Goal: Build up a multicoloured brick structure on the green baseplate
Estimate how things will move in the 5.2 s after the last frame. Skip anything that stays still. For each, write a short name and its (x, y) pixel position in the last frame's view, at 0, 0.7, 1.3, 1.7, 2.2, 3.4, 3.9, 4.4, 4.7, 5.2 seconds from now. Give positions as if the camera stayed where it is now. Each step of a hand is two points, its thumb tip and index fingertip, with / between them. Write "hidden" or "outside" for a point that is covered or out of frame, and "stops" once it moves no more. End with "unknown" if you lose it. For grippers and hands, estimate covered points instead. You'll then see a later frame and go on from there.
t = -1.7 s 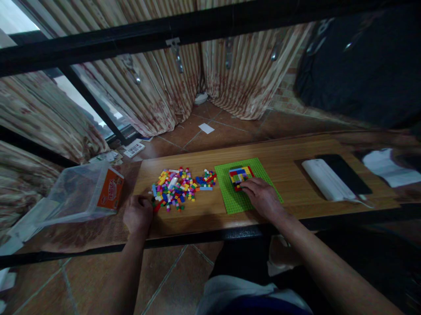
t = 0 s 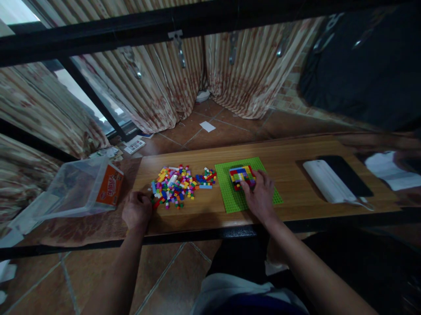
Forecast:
right hand: (244, 182)/(252, 171) (246, 184)/(251, 175) (197, 211)/(192, 209) (191, 201)/(194, 200) (214, 211)/(212, 209) (240, 188)/(240, 187) (240, 187)/(240, 188) (247, 183)/(244, 183) (240, 186)/(242, 184) (200, 200)/(196, 199)

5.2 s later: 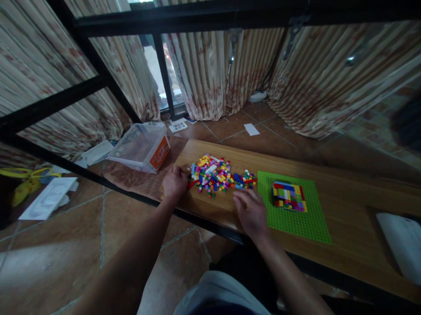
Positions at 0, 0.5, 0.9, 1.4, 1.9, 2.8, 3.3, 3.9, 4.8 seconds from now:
small yellow brick: hidden hidden (271, 207) (280, 201) (277, 198) hidden hidden hidden hidden
right hand: (236, 197)/(232, 194) (221, 189)/(217, 192) (274, 209)/(271, 207) (283, 204)/(281, 203) (280, 200)/(277, 199) (280, 204)/(274, 199) (280, 209)/(275, 198) (239, 202)/(234, 198) (226, 189)/(224, 187)

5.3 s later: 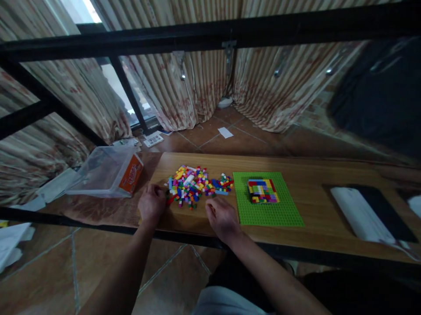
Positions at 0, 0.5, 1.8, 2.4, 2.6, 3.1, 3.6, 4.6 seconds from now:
right hand: (208, 205)/(204, 208) (256, 210)/(252, 207) (259, 203)/(255, 200) (257, 198)/(259, 192) (258, 198)/(259, 194) (261, 201)/(266, 193) (256, 215)/(254, 210) (256, 202)/(252, 202)

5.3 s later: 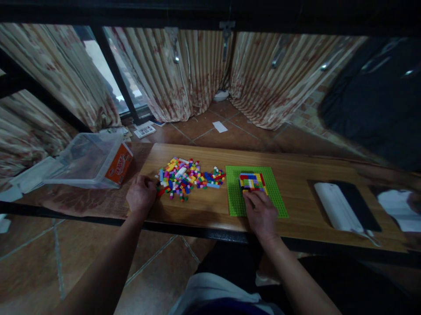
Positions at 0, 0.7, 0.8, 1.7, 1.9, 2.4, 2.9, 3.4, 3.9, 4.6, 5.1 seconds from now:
green baseplate with multicoloured brick structure: (255, 191) (255, 191) (255, 191) (262, 184) (263, 183) (259, 180) (254, 181) stops
left hand: (150, 182)/(150, 182) (150, 182)/(149, 181) (150, 182)/(149, 181) (149, 182)/(149, 182) (149, 182)/(150, 182) (149, 181)/(148, 182) (151, 179)/(150, 180) (150, 181)/(151, 181) (149, 186)/(151, 187) (206, 165)/(208, 163) (216, 177)/(224, 172)
right hand: (246, 196)/(243, 194) (260, 201)/(257, 190) (262, 197)/(268, 186) (261, 192)/(263, 167) (265, 192)/(259, 166) (263, 190)/(256, 163) (258, 190)/(259, 163) (256, 188)/(256, 163) (253, 189)/(253, 163) (236, 188)/(228, 186) (226, 183)/(217, 179)

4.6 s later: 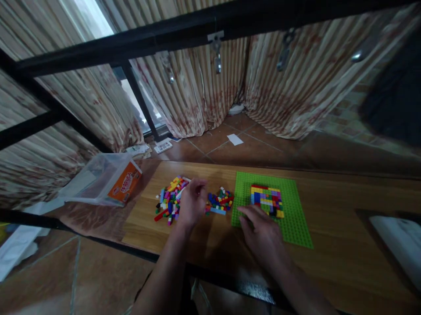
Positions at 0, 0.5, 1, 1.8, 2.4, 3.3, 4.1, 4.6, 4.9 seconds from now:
white brick: hidden hidden hidden (179, 194) (191, 197) (209, 203) (215, 209) (222, 202) (223, 198)
left hand: (207, 185)/(210, 182) (221, 198)/(231, 193) (212, 187)/(219, 182) (157, 183)/(153, 180) (184, 198)/(185, 191) (211, 197)/(215, 203) (222, 198)/(222, 204) (225, 191)/(226, 201) (219, 188)/(221, 191)
right hand: (243, 216)/(234, 211) (232, 207)/(222, 200) (231, 207)/(222, 206) (213, 212)/(208, 202) (209, 214)/(211, 202) (217, 202)/(215, 195) (220, 200)/(220, 192) (221, 200)/(223, 202) (223, 196)/(225, 200)

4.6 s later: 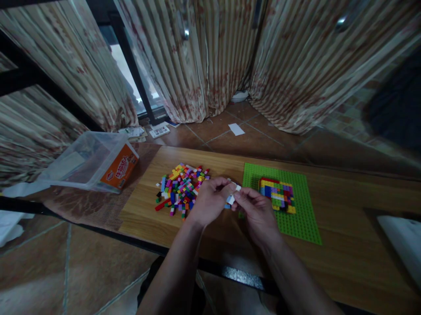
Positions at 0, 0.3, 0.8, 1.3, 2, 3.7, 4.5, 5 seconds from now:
white brick: (234, 195) (234, 191) (241, 188) (281, 187) (232, 201) (226, 207) stops
pile of loose multicoloured bricks: (182, 187) (182, 187) (182, 187) (182, 187) (182, 187) (192, 195) (192, 198) (197, 197)
left hand: (239, 184)/(237, 194) (229, 180)/(230, 183) (241, 189)/(236, 198) (216, 186)/(215, 190) (204, 192)/(211, 184) (182, 184)/(198, 172) (167, 169)/(175, 162) (187, 175)/(191, 168)
right hand: (233, 193)/(234, 196) (236, 189)/(236, 193) (239, 187)/(240, 190) (283, 193)/(277, 189) (236, 205)/(232, 204) (235, 207)/(230, 205) (231, 210)/(227, 208) (233, 207)/(229, 205)

